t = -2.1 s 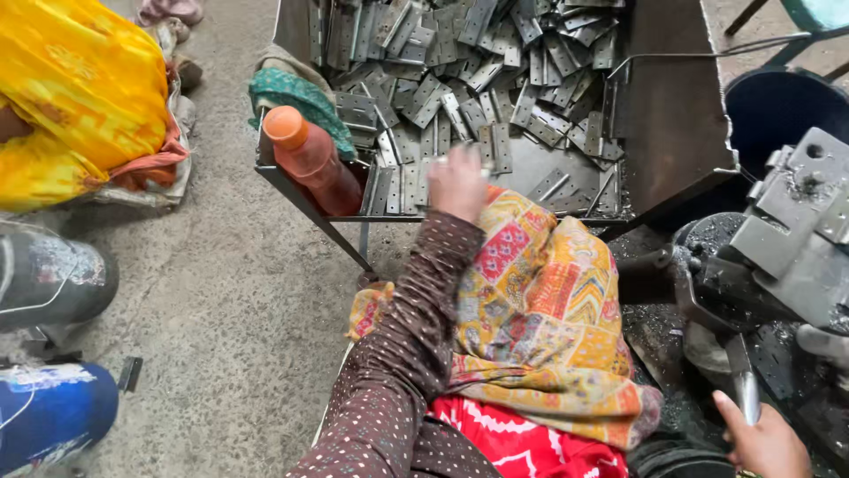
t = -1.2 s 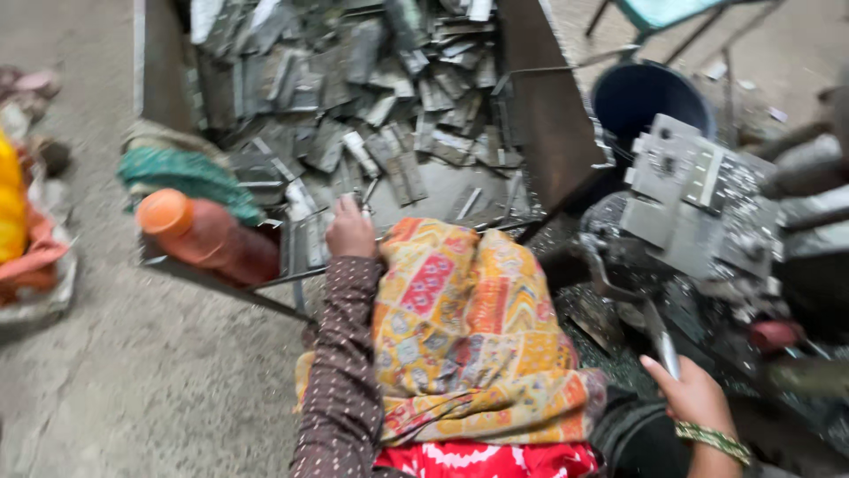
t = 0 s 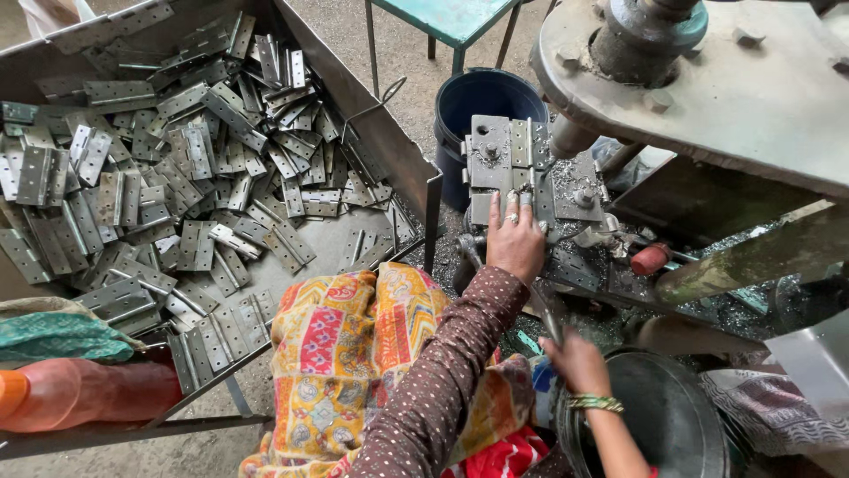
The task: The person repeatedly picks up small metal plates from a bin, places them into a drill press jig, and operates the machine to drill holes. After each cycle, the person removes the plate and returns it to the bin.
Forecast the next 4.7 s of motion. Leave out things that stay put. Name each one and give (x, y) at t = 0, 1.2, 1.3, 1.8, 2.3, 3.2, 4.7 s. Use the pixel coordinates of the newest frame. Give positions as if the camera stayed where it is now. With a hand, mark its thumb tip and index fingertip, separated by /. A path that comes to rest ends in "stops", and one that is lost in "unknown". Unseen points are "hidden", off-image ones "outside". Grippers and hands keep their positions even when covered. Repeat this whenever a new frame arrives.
steel hinge plate: (529, 194) (528, 164) (528, 162) (526, 152) (543, 249) (524, 205) (522, 168)
left hand: (531, 228)/(526, 216) (528, 210)/(520, 215) (530, 207)/(520, 215) (524, 195)/(521, 200) (533, 259)/(531, 247) (525, 237)/(517, 221) (521, 217)/(515, 221)
right hand: (544, 336)/(565, 341) (536, 345)/(558, 354) (538, 335)/(561, 343) (536, 340)/(556, 347) (570, 303)/(585, 295) (568, 306)/(580, 301) (531, 352)/(550, 358)

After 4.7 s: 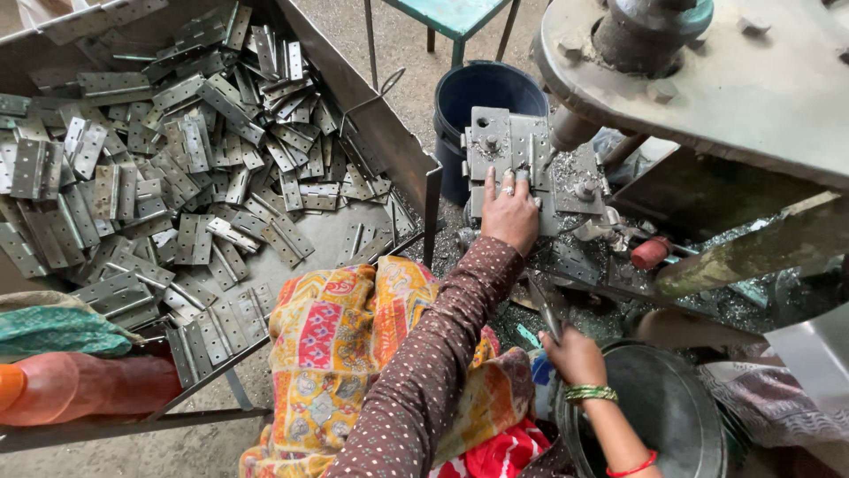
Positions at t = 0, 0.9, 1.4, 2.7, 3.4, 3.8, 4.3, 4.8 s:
metal lever handle: (548, 313) (571, 277) (574, 284) (559, 290) (555, 297) (546, 312) stops
steel hinge plate: (531, 154) (528, 142) (527, 136) (527, 136) (527, 136) (527, 136) (527, 136) hidden
steel hinge plate: hidden (201, 337) (190, 330) (529, 187) (527, 186) (528, 185) (527, 173) (529, 157)
left hand: (530, 202)/(523, 207) (252, 272)/(238, 276) (197, 326)/(166, 310) (547, 211)/(524, 193) (537, 218)/(523, 195) (540, 218)/(522, 204) (531, 211)/(521, 221) (529, 201)/(519, 205)
right hand: (537, 337)/(556, 344) (539, 303)/(559, 310) (555, 304)/(577, 311) (550, 306)/(579, 312) (548, 319)/(572, 323) (538, 331)/(559, 334) (538, 330)/(559, 337) (535, 336)/(555, 344)

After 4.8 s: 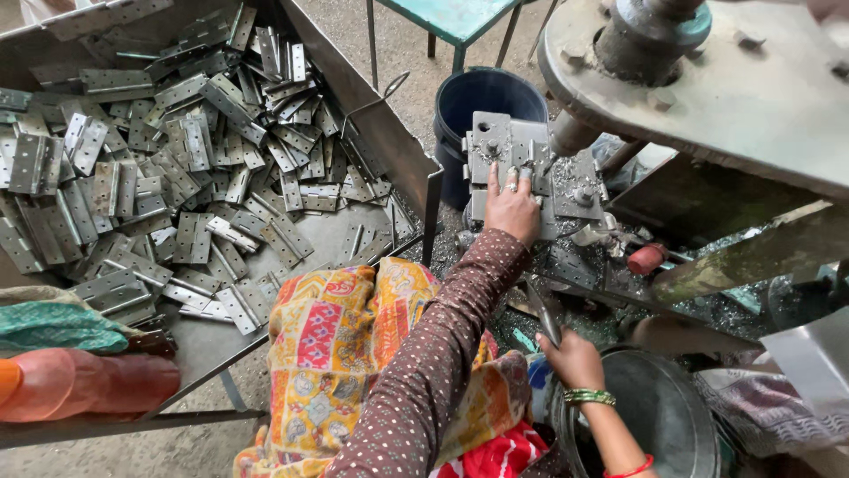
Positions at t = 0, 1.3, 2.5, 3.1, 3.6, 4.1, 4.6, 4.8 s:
metal lever handle: (547, 316) (559, 305) (543, 320) (549, 312) (545, 318) (558, 313) (557, 302) (558, 302)
steel hinge plate: (532, 162) (543, 198) (529, 198) (530, 179) (528, 162) (530, 148) (522, 154) (527, 148)
left hand: (532, 205)/(521, 209) (552, 224)/(555, 215) (532, 228)/(525, 224) (531, 218)/(525, 220) (536, 208)/(523, 216) (540, 210)/(537, 209) (527, 200)/(524, 178) (536, 194)/(526, 194)
right hand: (535, 340)/(555, 348) (571, 295)/(589, 289) (530, 338)/(550, 333) (533, 333)/(555, 336) (534, 337)/(556, 341) (549, 329)/(575, 336) (546, 324)/(577, 327) (550, 323)/(577, 328)

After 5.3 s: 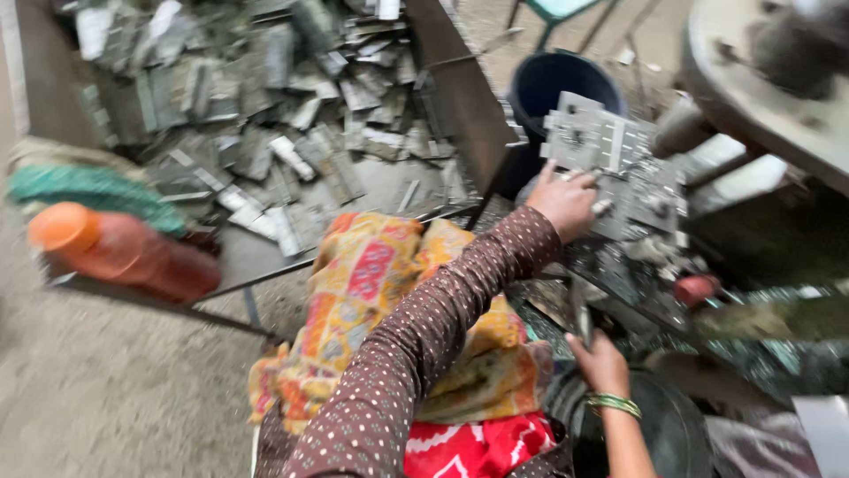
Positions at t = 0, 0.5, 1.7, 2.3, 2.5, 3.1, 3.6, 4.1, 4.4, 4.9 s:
metal lever handle: (582, 316) (614, 288) (595, 301) (579, 315) (591, 307) (577, 311) (581, 311) (589, 295) (595, 307) (593, 307)
steel hinge plate: (281, 231) (286, 220) (597, 206) (599, 188) (602, 178) (607, 159) (611, 146) (600, 199) (605, 243) (588, 188)
left hand: (603, 207)/(585, 205) (284, 216)/(262, 209) (588, 254)/(585, 235) (602, 221)/(590, 204) (596, 214)/(589, 209) (592, 204)/(582, 209) (602, 188)/(594, 192) (592, 240)/(584, 232) (602, 250)/(603, 240) (581, 218)/(571, 180)
right hand: (570, 335)/(587, 340) (598, 308)/(626, 329) (579, 315)/(605, 328) (563, 331)/(584, 339) (576, 325)/(597, 335) (564, 333)/(580, 348) (566, 333)/(585, 350) (594, 306)/(613, 304) (610, 303)/(629, 300) (608, 306)/(626, 302)

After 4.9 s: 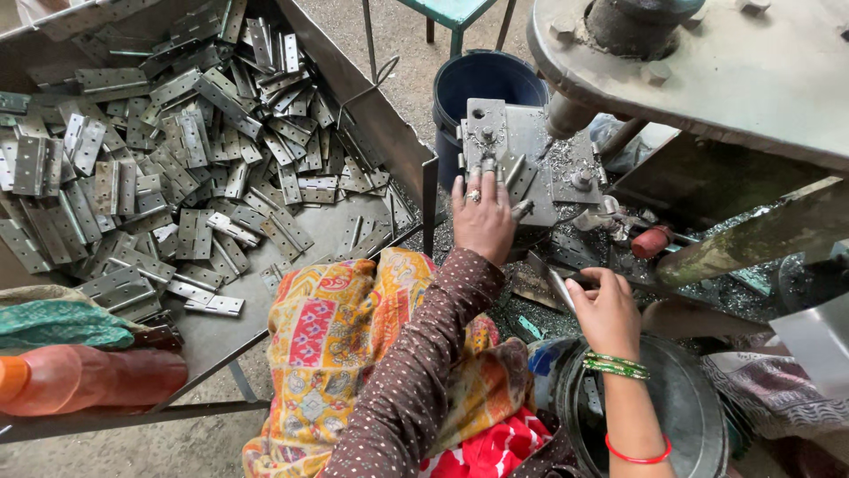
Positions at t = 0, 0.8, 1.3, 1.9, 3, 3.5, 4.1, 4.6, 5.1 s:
metal lever handle: (558, 288) (548, 304) (548, 299) (553, 293) (564, 282) (559, 288) (555, 286) (561, 280) (559, 287)
steel hinge plate: (515, 178) (530, 180) (530, 165) (529, 146) (526, 130) stops
steel hinge plate: hidden hidden hidden hidden (360, 228) (393, 197) (499, 187) (530, 178) (531, 172)
left hand: (519, 207)/(500, 174) (526, 212)/(522, 200) (527, 205)/(524, 197) (527, 191)/(523, 191) (368, 227)/(371, 226) (397, 211)/(394, 204) (503, 203)/(477, 171) (536, 210)/(527, 203) (533, 204)/(527, 199)
right hand: (571, 283)/(588, 274) (536, 321)/(557, 315) (537, 325)/(557, 331) (546, 314)/(573, 318) (559, 305)/(586, 322) (552, 308)/(576, 323) (547, 306)/(573, 315) (552, 295)/(579, 305) (552, 306)/(578, 312)

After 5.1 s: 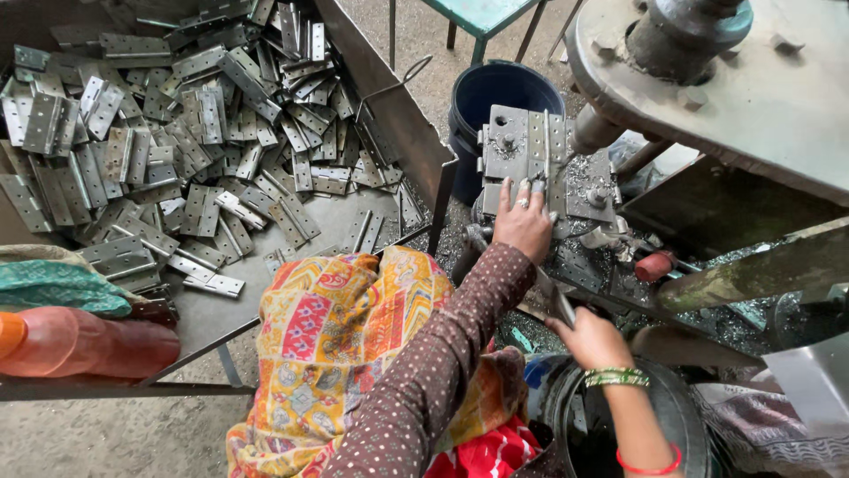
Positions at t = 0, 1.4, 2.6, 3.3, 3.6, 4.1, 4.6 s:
metal lever handle: (560, 303) (547, 318) (559, 297) (546, 314) (562, 299) stops
steel hinge plate: (545, 186) (547, 145) (514, 183) (544, 190) (545, 178) (547, 169) (547, 154)
left hand: (544, 217)/(538, 212) (543, 185)/(538, 190) (519, 213)/(505, 189) (541, 222)/(536, 212) (544, 211)/(539, 213) (540, 210)/(533, 214) (540, 206)/(534, 208)
right hand: (552, 321)/(575, 329) (535, 335)/(552, 341) (573, 302)/(588, 295) (534, 336)/(555, 339) (553, 323)/(574, 326) stops

